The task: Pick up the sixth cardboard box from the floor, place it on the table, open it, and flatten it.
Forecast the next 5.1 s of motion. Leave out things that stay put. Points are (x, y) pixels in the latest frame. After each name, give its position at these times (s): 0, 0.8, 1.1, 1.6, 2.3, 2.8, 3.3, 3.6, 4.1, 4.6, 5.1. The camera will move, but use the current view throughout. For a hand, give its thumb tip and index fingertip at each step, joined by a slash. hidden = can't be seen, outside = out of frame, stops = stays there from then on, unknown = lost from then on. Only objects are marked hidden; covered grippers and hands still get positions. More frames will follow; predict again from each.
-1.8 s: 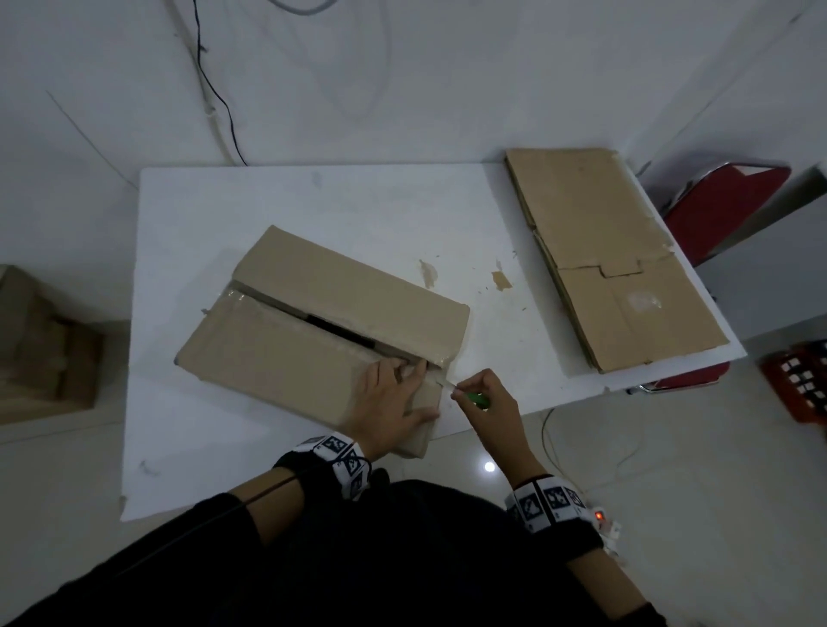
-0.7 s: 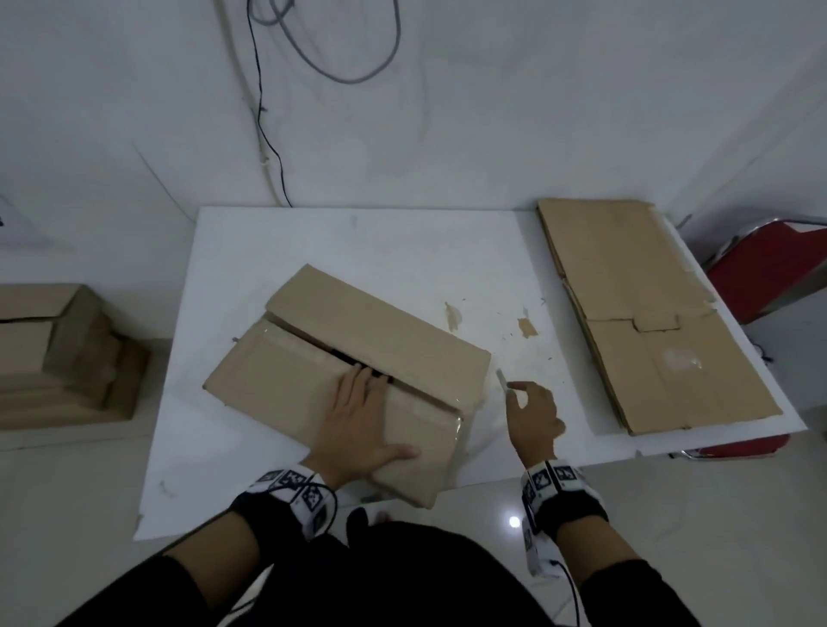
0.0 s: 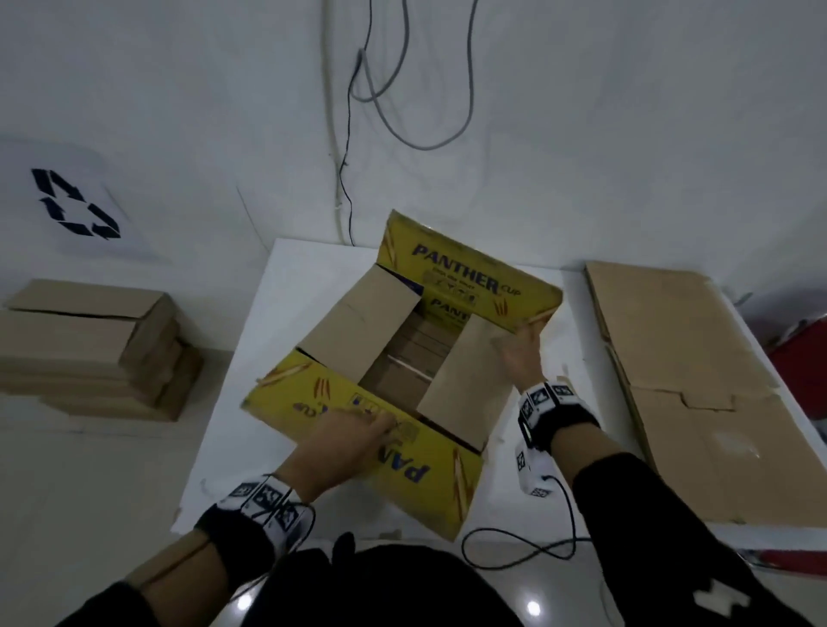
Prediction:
cardboard box with yellow printed interior, marked PICO: (407, 368) (420, 367) (414, 356) (400, 336) (413, 342) (424, 335) (429, 332) (420, 329) (400, 381) stops
left hand: (395, 437)/(381, 435) (330, 335)/(334, 312) (316, 341)/(290, 316) (284, 327)/(277, 341) (396, 309)/(386, 294) (421, 295)/(411, 328) (392, 343)/(389, 344) (384, 322)/(378, 334) (365, 389)/(355, 389) (385, 473)/(387, 439) (389, 452)/(386, 418)
right hand: (490, 334)/(513, 316) (571, 396)/(588, 383) (414, 459)/(433, 434) (428, 374)/(431, 365) (503, 329)/(487, 320) (435, 393)/(481, 315) (486, 332)/(491, 372) (468, 324)/(562, 290) (441, 397)/(466, 366) (411, 468)/(422, 434) (415, 449)/(428, 420)

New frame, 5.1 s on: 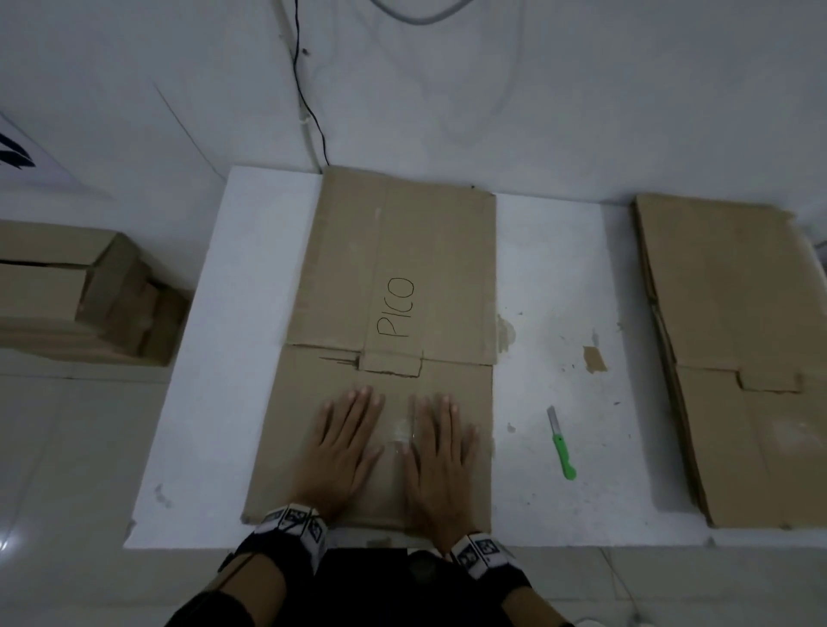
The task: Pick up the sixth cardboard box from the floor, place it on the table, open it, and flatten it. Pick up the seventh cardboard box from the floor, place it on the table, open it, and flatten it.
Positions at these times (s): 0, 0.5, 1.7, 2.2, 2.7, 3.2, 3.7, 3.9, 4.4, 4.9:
cardboard box with yellow printed interior, marked PICO: (390, 356) (394, 360) (392, 365) (394, 359) (413, 363) (628, 371) (811, 381) (757, 378) (752, 374) (745, 320)
left hand: (377, 449)/(373, 406) (381, 346)/(381, 318) (368, 245)/(358, 220) (343, 305)/(295, 308) (344, 322)/(330, 303) (585, 335)/(569, 310) (778, 327)/(734, 302) (730, 332)/(678, 309) (682, 366)/(643, 336) unknown
right hand: (408, 446)/(424, 407) (415, 352)/(428, 320) (455, 248)/(463, 229) (468, 322)/(494, 335) (508, 338)/(526, 326) (763, 361)/(761, 349) outside outside outside unknown

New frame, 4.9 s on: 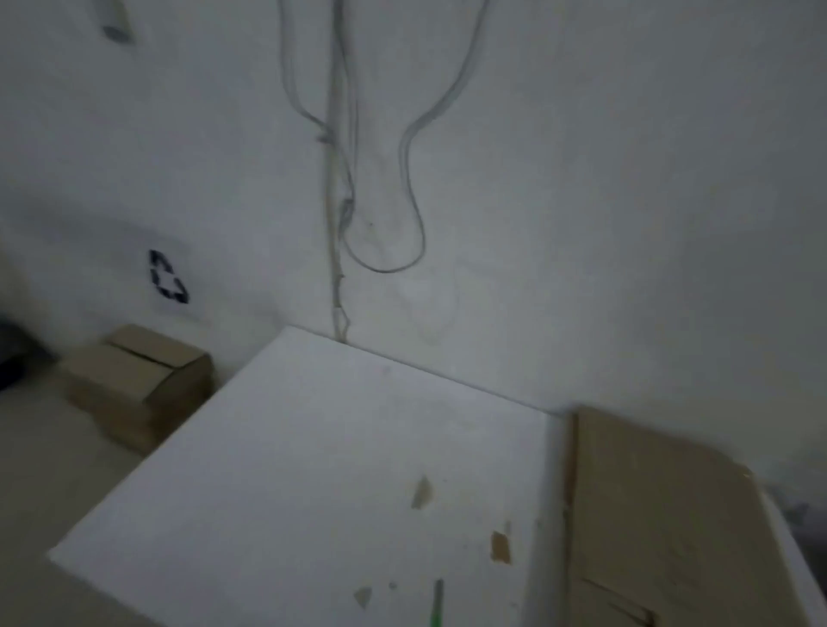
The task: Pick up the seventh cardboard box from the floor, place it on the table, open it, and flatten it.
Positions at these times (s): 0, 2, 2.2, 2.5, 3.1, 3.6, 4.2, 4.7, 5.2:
plain taped cardboard box: (136, 368) (136, 368) (136, 368) (152, 376) (119, 356) (131, 337) (133, 422) (224, 471) (293, 464)

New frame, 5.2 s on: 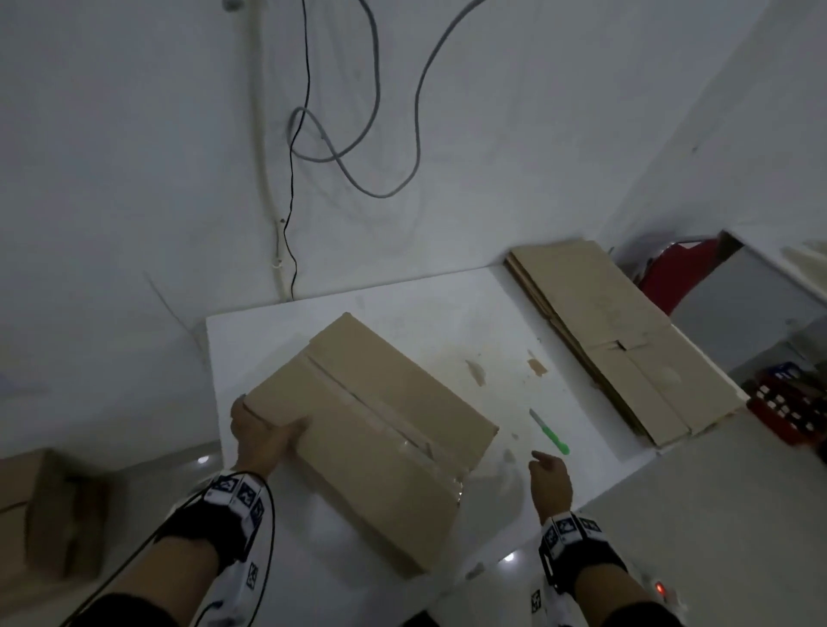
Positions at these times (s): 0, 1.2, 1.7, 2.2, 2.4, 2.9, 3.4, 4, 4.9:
green-handled knife: (550, 433) (406, 413) (378, 417) (388, 429) (418, 443) (487, 475) (538, 502) (544, 511) (519, 441)
plain taped cardboard box: (372, 433) (446, 476) (440, 472) (439, 470) (437, 463) (433, 464) (433, 467) (433, 469) (434, 456)
left hand: (312, 410)/(244, 396) (378, 456)/(319, 451) (373, 453)/(320, 447) (374, 453)/(321, 447) (375, 455)/(321, 446) (369, 453)/(321, 446) (368, 454)/(320, 448) (362, 456)/(317, 449) (490, 485)/(461, 458)
right hand: (531, 468)/(531, 460) (411, 406)/(413, 423) (371, 410)/(381, 419) (397, 420)/(395, 423) (428, 436)/(423, 440) (501, 470)/(495, 477) (561, 517)/(561, 512) (556, 504)/(550, 513) (519, 443)/(523, 459)

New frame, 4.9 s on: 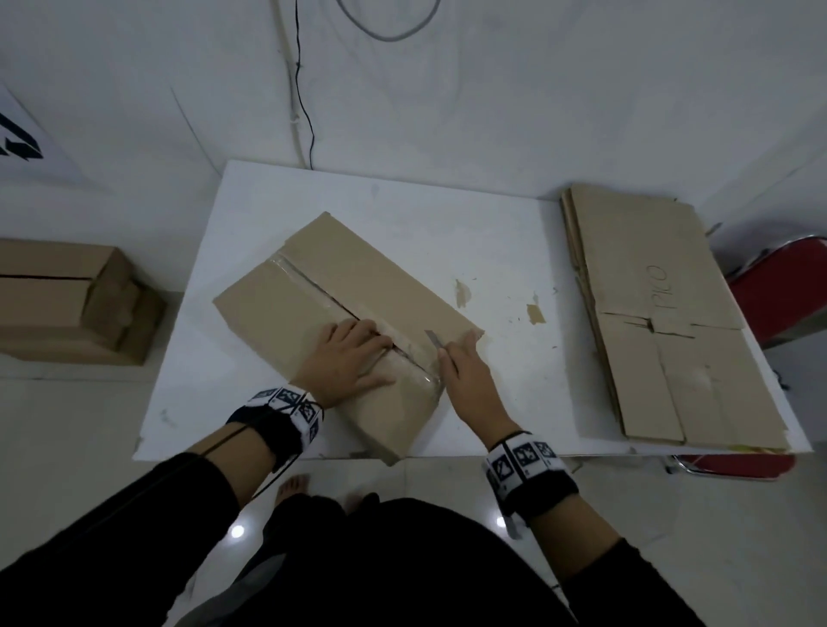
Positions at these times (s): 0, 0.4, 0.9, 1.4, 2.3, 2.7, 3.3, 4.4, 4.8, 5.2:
green-handled knife: (443, 350) (445, 323) (435, 325) (460, 334) (476, 360) (474, 363) (470, 365) (476, 369) (477, 370) (471, 375)
left hand: (393, 378)/(385, 350) (405, 384)/(393, 341) (404, 386)/(393, 338) (416, 378)/(425, 348) (425, 373)/(427, 357) (429, 373)/(429, 367) (424, 409)/(428, 363) (447, 397)/(439, 360) (454, 386)/(444, 358) (451, 381)/(444, 355)
right hand: (441, 351)/(442, 370) (446, 317)/(444, 333) (427, 322)/(420, 338) (454, 311)/(441, 329) (473, 365)/(466, 367) (473, 368)/(467, 371) (475, 367)/(468, 375) (476, 369)/(472, 373) (478, 368)/(476, 372) (469, 375)/(467, 376)

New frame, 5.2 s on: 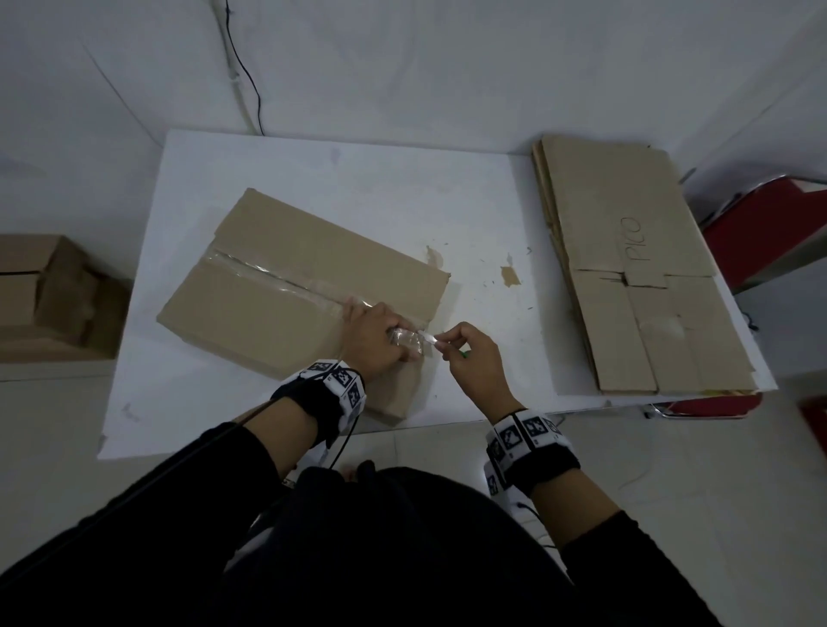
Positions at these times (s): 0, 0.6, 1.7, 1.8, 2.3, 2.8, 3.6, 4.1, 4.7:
green-handled knife: (443, 344) (441, 343) (454, 354) (450, 353) (463, 358) (463, 344) (440, 350) (447, 263) (468, 315)
plain taped cardboard box: (305, 299) (305, 299) (305, 298) (305, 298) (305, 300) (306, 299) (308, 297) (307, 298) (324, 305)
left hand: (424, 351)/(415, 326) (420, 355)/(412, 328) (414, 357)/(412, 334) (415, 357)/(409, 337) (410, 362)/(406, 342) (391, 385)/(399, 340) (410, 360)/(405, 337) (358, 311)/(335, 303) (356, 328)/(337, 291)
right hand: (441, 344)/(439, 346) (437, 341)/(435, 344) (450, 348)/(450, 352) (444, 345)/(444, 349) (465, 351)/(459, 357) (458, 338)/(455, 341) (432, 343)/(439, 351) (454, 266)/(454, 271) (459, 305)/(456, 301)

